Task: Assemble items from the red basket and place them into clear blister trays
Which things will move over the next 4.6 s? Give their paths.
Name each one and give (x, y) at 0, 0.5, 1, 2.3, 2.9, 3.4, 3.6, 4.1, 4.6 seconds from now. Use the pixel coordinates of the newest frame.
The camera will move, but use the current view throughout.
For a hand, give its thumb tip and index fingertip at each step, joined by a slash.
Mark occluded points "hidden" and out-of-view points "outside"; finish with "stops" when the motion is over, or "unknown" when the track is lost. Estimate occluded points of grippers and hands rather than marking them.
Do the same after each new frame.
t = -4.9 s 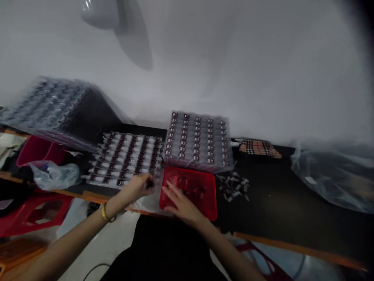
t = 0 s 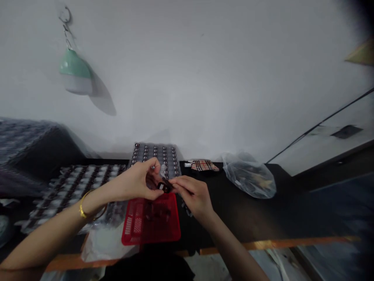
small dark buckle piece: (164, 187) (164, 188) (137, 208) (53, 234) (49, 241) (63, 238) (72, 238) (96, 236) (92, 221)
small dark strap with clear tab: (167, 183) (163, 185) (135, 206) (53, 233) (49, 240) (63, 237) (72, 237) (96, 236) (92, 220)
left hand: (161, 192)/(155, 176) (165, 194)/(150, 176) (140, 212)/(132, 200) (23, 225)/(26, 227) (29, 221)/(40, 221) (21, 215)/(33, 216) (53, 211)/(60, 210) (109, 209)/(113, 210) (84, 219)/(92, 217)
right hand: (174, 182)/(166, 183) (176, 191)/(165, 188) (145, 210)/(133, 207) (49, 239)/(57, 233) (43, 246)/(53, 241) (59, 245)/(66, 238) (68, 245)/(74, 238) (93, 242)/(95, 236) (90, 226)/(94, 222)

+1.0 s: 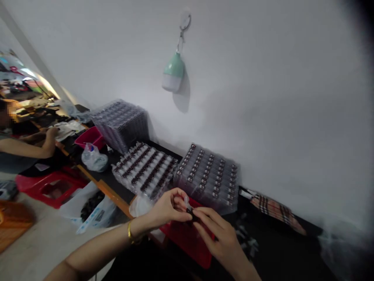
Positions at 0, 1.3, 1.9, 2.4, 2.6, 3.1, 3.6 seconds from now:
small dark buckle piece: (191, 213) (127, 184) (124, 187) (130, 191) (134, 194) (147, 205) (147, 191)
small dark strap with clear tab: (190, 210) (127, 184) (124, 186) (130, 190) (134, 193) (148, 205) (147, 190)
left hand: (193, 220)/(185, 200) (115, 167)/(116, 169) (117, 166)/(121, 169) (116, 161)/(120, 165) (129, 168)/(132, 170) (157, 188)/(159, 191) (142, 186)/(146, 187)
right hand: (199, 221)/(190, 211) (125, 186)/(128, 185) (121, 188)/(125, 187) (128, 194)/(131, 191) (132, 198)/(134, 195) (145, 209)/(147, 204) (146, 194)/(147, 193)

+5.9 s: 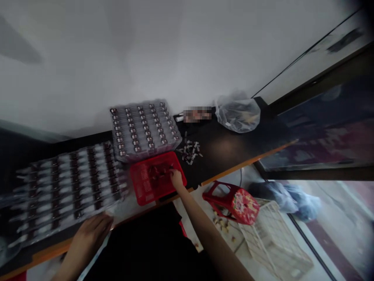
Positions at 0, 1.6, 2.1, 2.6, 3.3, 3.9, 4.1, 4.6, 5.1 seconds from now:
small dark buckle piece: (113, 111) (113, 111) (115, 110) (106, 114) (94, 176) (99, 174) (100, 179) (93, 197) (116, 232)
small dark strap with clear tab: (171, 169) hidden hidden hidden (101, 162) (92, 168) (92, 178) (82, 198) (113, 233)
left hand: (110, 227)/(113, 220) (117, 111)/(115, 109) (118, 112)/(116, 109) (106, 118)/(108, 113) (89, 190)/(62, 170) (93, 190)/(60, 171) (94, 195)/(51, 175) (86, 215)/(45, 195) (114, 239)/(110, 224)

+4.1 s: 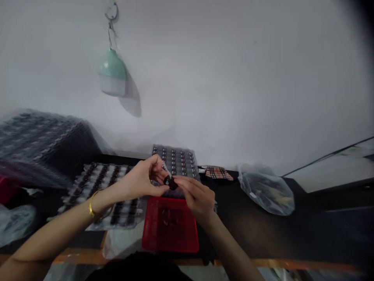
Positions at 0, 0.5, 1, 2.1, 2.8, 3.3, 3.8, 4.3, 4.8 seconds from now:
clear blister tray: (174, 165) (174, 165) (174, 165) (174, 165) (174, 165) (173, 168) (176, 163) (120, 189) (129, 184)
small dark buckle piece: (170, 183) (161, 191) (131, 244) hidden hidden hidden hidden hidden hidden
small dark strap with clear tab: (169, 180) (160, 188) (130, 243) hidden hidden hidden hidden hidden hidden
left hand: (168, 188)/(157, 171) (160, 197)/(143, 179) (131, 248)/(126, 235) (125, 227)/(129, 222) (146, 173)/(147, 170) (149, 165)/(150, 166) (147, 160)/(148, 160) (80, 184)/(84, 182) (80, 194)/(86, 189)
right hand: (182, 184)/(171, 182) (173, 194)/(161, 190) (133, 250)/(128, 247) unknown

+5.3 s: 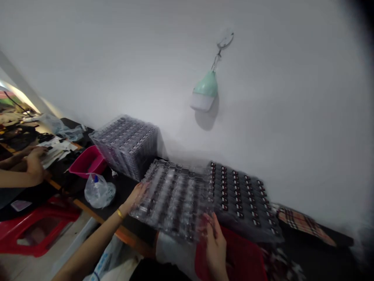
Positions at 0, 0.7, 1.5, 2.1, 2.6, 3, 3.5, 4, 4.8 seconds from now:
right hand: (209, 221)/(214, 213) (205, 214)/(211, 207) (205, 216)/(210, 209) stops

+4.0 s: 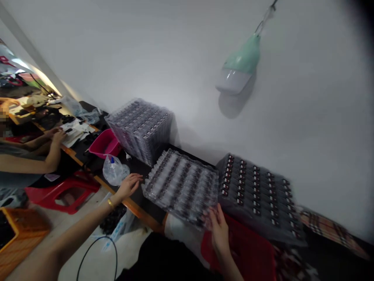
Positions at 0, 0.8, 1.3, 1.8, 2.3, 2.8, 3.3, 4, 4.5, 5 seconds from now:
left hand: (139, 183)/(143, 182) (152, 172)/(153, 171) unknown
right hand: (211, 210)/(218, 204) (210, 211)/(218, 205) (210, 211)/(217, 204) (208, 211)/(216, 204) (208, 212)/(215, 204) (208, 212)/(214, 204) (208, 212)/(214, 204) (206, 218)/(210, 207) (206, 220)/(206, 208) (204, 223)/(202, 211)

